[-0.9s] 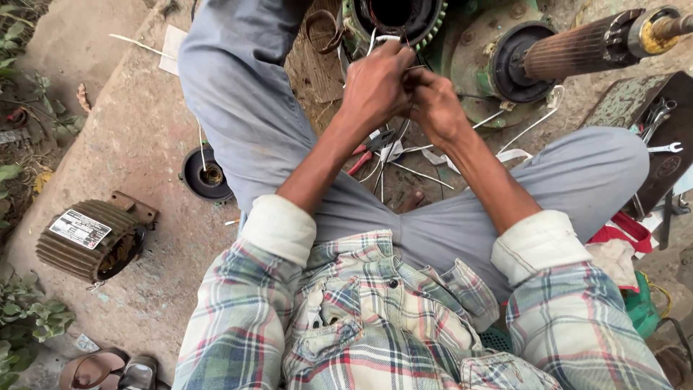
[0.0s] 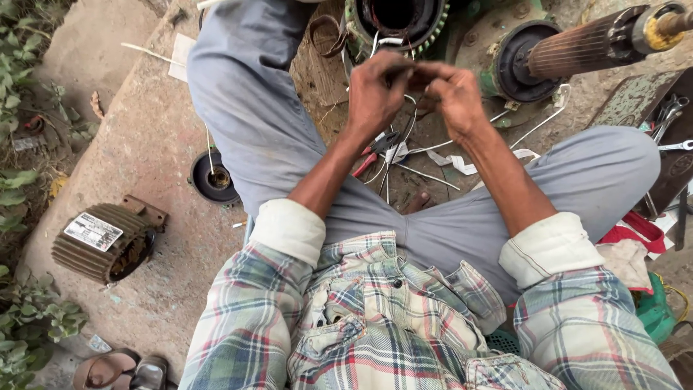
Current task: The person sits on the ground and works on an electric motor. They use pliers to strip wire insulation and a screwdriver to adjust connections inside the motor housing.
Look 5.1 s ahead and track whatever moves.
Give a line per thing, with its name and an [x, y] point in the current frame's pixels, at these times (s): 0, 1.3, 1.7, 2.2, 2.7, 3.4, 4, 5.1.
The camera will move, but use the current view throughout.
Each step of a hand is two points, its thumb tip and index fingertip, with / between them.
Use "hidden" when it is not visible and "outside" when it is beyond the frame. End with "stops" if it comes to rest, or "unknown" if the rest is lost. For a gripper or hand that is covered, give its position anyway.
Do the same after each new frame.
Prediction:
thin motor lead wires: [412, 67] [410, 45] [410, 47] [414, 62] [408, 58] [412, 53] [397, 41] [405, 50]
left hand: [405, 65]/[407, 56] [407, 46]/[405, 40] [407, 53]/[405, 44] [412, 66]/[408, 55] [401, 64]/[404, 56] [399, 64]/[399, 54] [394, 48]/[394, 37] [400, 58]/[400, 49]
right hand: [426, 87]/[410, 62] [424, 54]/[412, 56] [416, 52]/[412, 51] [413, 64]/[408, 59] [414, 74]/[405, 59] [422, 72]/[423, 58] [418, 50]/[409, 57] [414, 50]/[412, 63]

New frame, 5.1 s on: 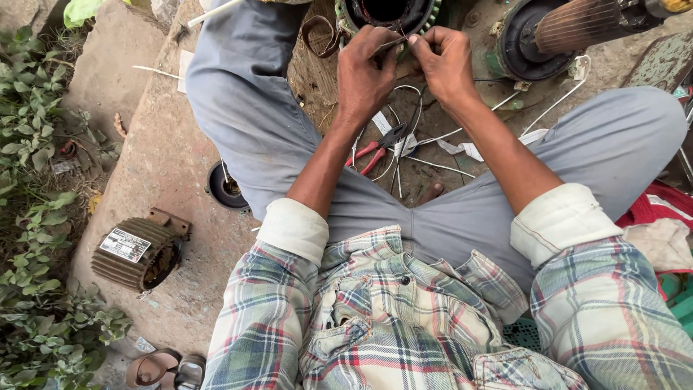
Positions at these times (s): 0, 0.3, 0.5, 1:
thin motor lead wires: [403, 38] [403, 40] [409, 63] [407, 63]
left hand: [397, 48]/[396, 38] [399, 48]/[399, 39] [403, 65]/[406, 62] [405, 65]/[407, 58]
right hand: [413, 37]/[412, 50] [416, 53]/[404, 44] [425, 71]/[411, 57] [429, 78]/[408, 54]

